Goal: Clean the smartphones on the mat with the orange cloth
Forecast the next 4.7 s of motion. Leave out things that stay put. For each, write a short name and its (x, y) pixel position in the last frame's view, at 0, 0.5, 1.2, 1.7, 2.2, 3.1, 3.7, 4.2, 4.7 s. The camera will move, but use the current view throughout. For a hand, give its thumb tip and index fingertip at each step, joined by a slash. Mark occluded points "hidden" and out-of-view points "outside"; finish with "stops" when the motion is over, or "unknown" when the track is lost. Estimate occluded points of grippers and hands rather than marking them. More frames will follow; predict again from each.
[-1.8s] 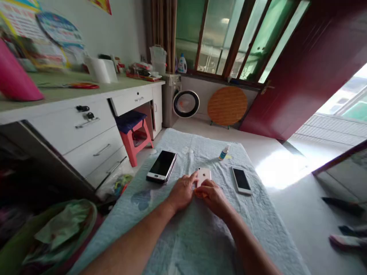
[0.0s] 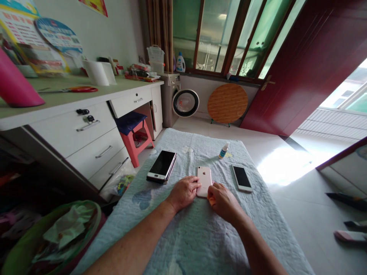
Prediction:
orange cloth: (212, 200) (200, 203) (216, 199) (210, 186) (211, 183) (216, 199) (211, 186) (209, 172) (204, 176)
left hand: (197, 189)/(204, 186) (200, 191)/(203, 189) (199, 196)/(203, 186) (204, 198)/(203, 180) (204, 199)/(204, 179) (201, 198)/(202, 179) (204, 198)/(202, 179) (203, 198)/(202, 184) (205, 198)/(202, 183)
right hand: (211, 196)/(209, 199) (199, 198)/(196, 196) (217, 198)/(212, 199) (209, 186)/(205, 188) (209, 181)/(207, 183) (215, 200)/(212, 202) (209, 185)/(207, 187) (207, 172)/(207, 173) (201, 176)/(199, 177)

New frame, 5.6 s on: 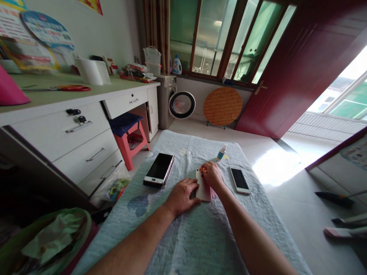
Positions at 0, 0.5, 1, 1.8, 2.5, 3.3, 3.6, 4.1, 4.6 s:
orange cloth: (204, 170) (206, 188) (211, 182) (218, 184) (220, 185) (229, 190) stops
rose gold iPhone: (203, 185) (203, 184) (204, 185) (203, 185) (204, 185) (203, 184) (202, 181) (202, 177) (202, 178)
left hand: (201, 202)/(202, 187) (205, 202)/(202, 190) (202, 201)/(201, 188) (200, 199)/(197, 185) (200, 201)/(198, 186) (202, 201)/(202, 189) (205, 199)/(201, 190) (206, 195)/(206, 184) (201, 189)/(199, 172)
right hand: (203, 169)/(201, 170) (205, 187)/(200, 189) (209, 182)/(207, 183) (220, 179)/(218, 180) (221, 179)/(220, 180) (209, 188)/(208, 182) (206, 183)/(202, 179) (205, 186)/(202, 181) (203, 188)/(200, 182)

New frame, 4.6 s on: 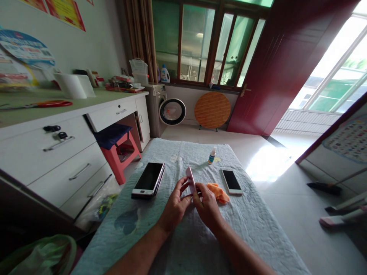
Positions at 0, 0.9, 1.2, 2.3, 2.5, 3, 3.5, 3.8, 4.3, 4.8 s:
rose gold iPhone: (192, 184) (229, 174) (233, 177) (231, 179) (231, 178) (231, 179) (231, 177) stops
right hand: (194, 193)/(191, 188) (226, 180)/(229, 169) (230, 181)/(236, 173) (227, 184)/(233, 176) (226, 182)/(234, 174) (231, 175)/(237, 173) (226, 179)/(236, 172) (226, 179)/(234, 171) stops

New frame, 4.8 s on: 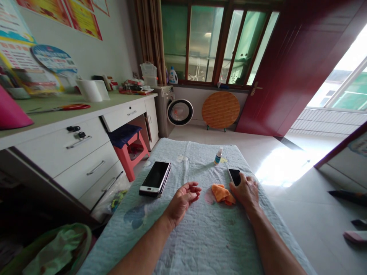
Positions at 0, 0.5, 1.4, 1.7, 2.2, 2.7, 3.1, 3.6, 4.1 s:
orange cloth: (223, 194) (223, 194) (223, 194) (223, 194) (216, 190) (213, 187) (211, 185) (205, 183) (200, 185)
large white-front smartphone: (155, 176) (155, 175) (158, 175) (159, 173) (188, 183) (190, 185) (192, 187) (198, 191) (198, 191)
left hand: (197, 195)/(198, 184) (170, 177)/(170, 166) (162, 177)/(153, 167) (163, 177)/(152, 163) (191, 189)/(186, 173) (194, 192)/(190, 178) (198, 205)/(191, 182) (202, 211)/(197, 188) (197, 210)/(198, 190)
right hand: (232, 182)/(239, 174) (233, 183)/(241, 175) (230, 179)/(234, 169) (220, 186)/(218, 180) (216, 190)/(216, 193) (212, 185)/(213, 187) (215, 189)/(212, 185) (209, 185)/(203, 182) (204, 193)/(196, 191)

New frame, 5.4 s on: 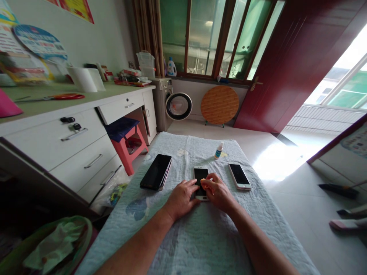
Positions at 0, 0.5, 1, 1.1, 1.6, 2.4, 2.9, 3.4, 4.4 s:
orange cloth: (205, 184) (206, 172) (198, 174) (200, 173) (200, 172) (202, 167) (201, 165) (197, 165) (196, 166)
right hand: (207, 189)/(200, 187) (208, 172)/(203, 174) (201, 176)/(196, 180) (202, 174)/(198, 178) (201, 175)/(195, 174) (203, 168)/(199, 171) (202, 167)/(199, 170) (200, 167)/(195, 166) (198, 167)/(193, 167)

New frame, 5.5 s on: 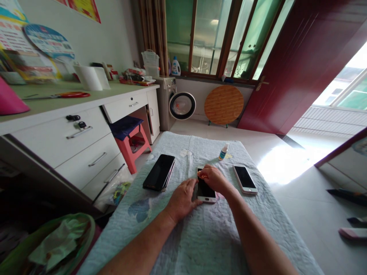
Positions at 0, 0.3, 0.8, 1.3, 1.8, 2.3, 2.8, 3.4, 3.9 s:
orange cloth: (200, 175) (203, 186) (202, 172) (202, 196) (213, 176) (206, 178) (213, 184) (212, 179) (211, 175)
left hand: (203, 201)/(201, 183) (200, 201)/(196, 174) (203, 202)/(200, 189) (202, 201)/(201, 179) (201, 202)/(202, 186) stops
right hand: (205, 176)/(199, 179) (205, 188)/(205, 194) (204, 173)/(200, 173) (206, 199)/(197, 199) (215, 177)/(210, 175) (207, 180)/(205, 181) (213, 185)/(211, 184) (213, 180)/(211, 179) (212, 176)/(211, 176)

